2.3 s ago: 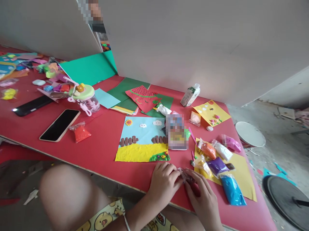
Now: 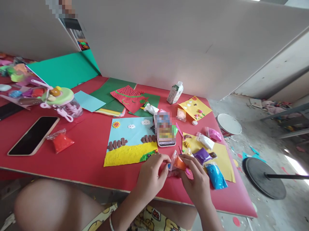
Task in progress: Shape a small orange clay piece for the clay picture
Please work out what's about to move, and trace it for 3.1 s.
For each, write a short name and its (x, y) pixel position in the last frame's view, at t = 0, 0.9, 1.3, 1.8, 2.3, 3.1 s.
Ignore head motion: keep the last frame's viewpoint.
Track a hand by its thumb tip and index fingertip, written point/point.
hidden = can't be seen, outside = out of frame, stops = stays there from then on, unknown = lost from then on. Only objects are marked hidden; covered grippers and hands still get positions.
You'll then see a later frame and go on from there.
bag of orange clay: (178, 163) (179, 165) (182, 165) (187, 163) (217, 152) (198, 144)
left hand: (166, 164)/(170, 163) (168, 161)/(173, 161) (179, 166)/(180, 159) (180, 161)/(181, 158) (150, 144)/(157, 137) (177, 147)/(182, 146)
right hand: (185, 167)/(178, 159) (185, 169)/(180, 160) (186, 168)/(180, 162) (192, 165)/(186, 159) (215, 154)/(214, 144) (199, 143)/(196, 139)

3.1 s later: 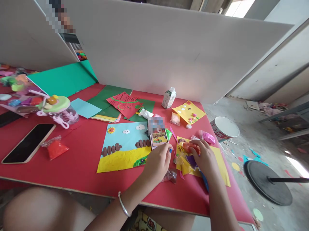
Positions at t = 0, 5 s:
bag of orange clay: (191, 148) (186, 143)
left hand: (168, 151)/(174, 151) (173, 132)/(176, 122)
right hand: (192, 147)/(190, 143) (181, 134)/(167, 125)

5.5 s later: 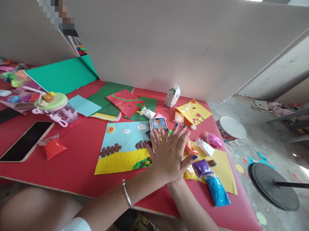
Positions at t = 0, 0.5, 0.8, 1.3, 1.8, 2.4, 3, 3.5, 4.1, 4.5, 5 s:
small orange clay piece: (173, 165) (174, 164) (174, 164) (172, 165) (195, 155) (178, 155) (203, 154) (192, 157) (198, 151) (199, 151) (196, 151)
bag of yellow clay: (190, 171) (190, 171) (190, 171) (190, 171) (190, 171) (190, 171) (190, 171) (190, 171) (190, 171) (188, 165) (183, 155)
left hand: (198, 151)/(194, 126) (183, 144)/(191, 126) (164, 160)/(178, 154) (163, 165)/(177, 159) (154, 168)/(158, 170) (163, 177)/(163, 180) (163, 177)/(164, 179) (155, 165)/(159, 167) (179, 157)/(182, 162) (185, 163)/(185, 163) (179, 148)/(180, 151)
right hand: (184, 143)/(183, 125) (178, 136)/(160, 129) (183, 134)/(162, 129) (180, 134)/(159, 129) (206, 136)/(199, 122) (190, 137)/(185, 128) (217, 138)/(215, 125) (212, 134)/(192, 121) (215, 134)/(205, 122) (215, 134)/(207, 122) (212, 133)/(203, 121)

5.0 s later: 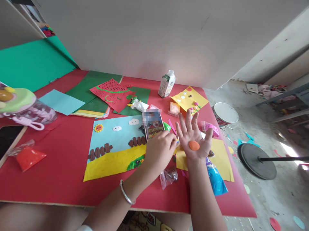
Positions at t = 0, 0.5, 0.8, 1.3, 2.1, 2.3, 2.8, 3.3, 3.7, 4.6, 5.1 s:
small orange clay piece: (194, 146) (186, 147) (189, 146) (193, 147) (173, 131) (171, 132) (168, 130) (175, 134) (170, 129) (175, 132) (167, 133)
bag of yellow clay: (181, 154) (178, 163) (175, 161) stops
tiny yellow clay bit: hidden hidden (174, 134) (190, 146) hidden hidden hidden hidden hidden hidden hidden
left hand: (176, 144)/(177, 146) (179, 146)/(180, 145) (170, 137)/(174, 134) (180, 148)/(186, 146) (173, 133)/(172, 132) (170, 131)/(170, 131) (172, 131)/(167, 130) (177, 139)/(173, 136) (170, 131)/(169, 128) (172, 136)/(171, 134) (166, 134)/(167, 133)
right hand: (211, 125)/(201, 113) (206, 124)/(187, 113) (213, 125)/(192, 112) (219, 127)/(200, 112) (178, 131)/(176, 123) (174, 130)/(175, 129) (167, 138)/(169, 129) (176, 130)/(179, 126) (170, 134)/(171, 130) (176, 129)/(178, 128) (170, 130)/(171, 130)

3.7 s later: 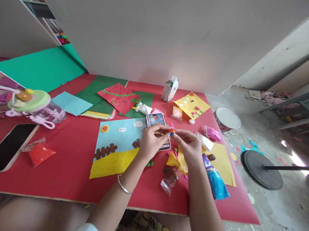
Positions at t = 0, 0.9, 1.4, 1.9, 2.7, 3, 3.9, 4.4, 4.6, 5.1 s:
left hand: (173, 132)/(172, 130) (175, 137)/(174, 136) (170, 135)/(170, 135) (169, 137)/(171, 132) (174, 136)/(172, 130) (171, 131)/(172, 131) (175, 137)/(173, 137) (172, 133)/(166, 133) (174, 140)/(166, 137) (168, 136)/(166, 133)
right hand: (173, 135)/(174, 132) (179, 131)/(181, 130) (174, 132)/(174, 132) (173, 133)/(174, 131) (176, 132)/(175, 131) (173, 134)/(173, 132) (177, 131)/(179, 128) (169, 136)/(171, 131) (174, 134)/(176, 130) (173, 142)/(167, 132)

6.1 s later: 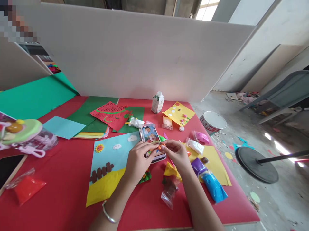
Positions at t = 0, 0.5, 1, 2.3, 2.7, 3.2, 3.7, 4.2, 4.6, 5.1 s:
small orange clay piece: (160, 147) (156, 148) (160, 152) (163, 149) (155, 150) (160, 153) (161, 149) (157, 151) (157, 153) (160, 151)
left hand: (156, 148)/(159, 146) (156, 149)/(158, 145) (160, 155)/(159, 146) (159, 155)/(159, 155) (157, 152)/(156, 150) (161, 157)/(158, 149) (159, 155)/(158, 155) (156, 152)/(156, 152) (160, 156)/(157, 150) (158, 156)/(157, 153)
right hand: (161, 147)/(162, 144) (157, 149)/(157, 146) (160, 147)/(159, 148) (164, 144)/(166, 142) (158, 152)/(157, 150) (161, 148)/(161, 149) (162, 146)/(165, 144) (159, 150)/(160, 148) (158, 153)/(157, 151) (162, 146)/(165, 144)

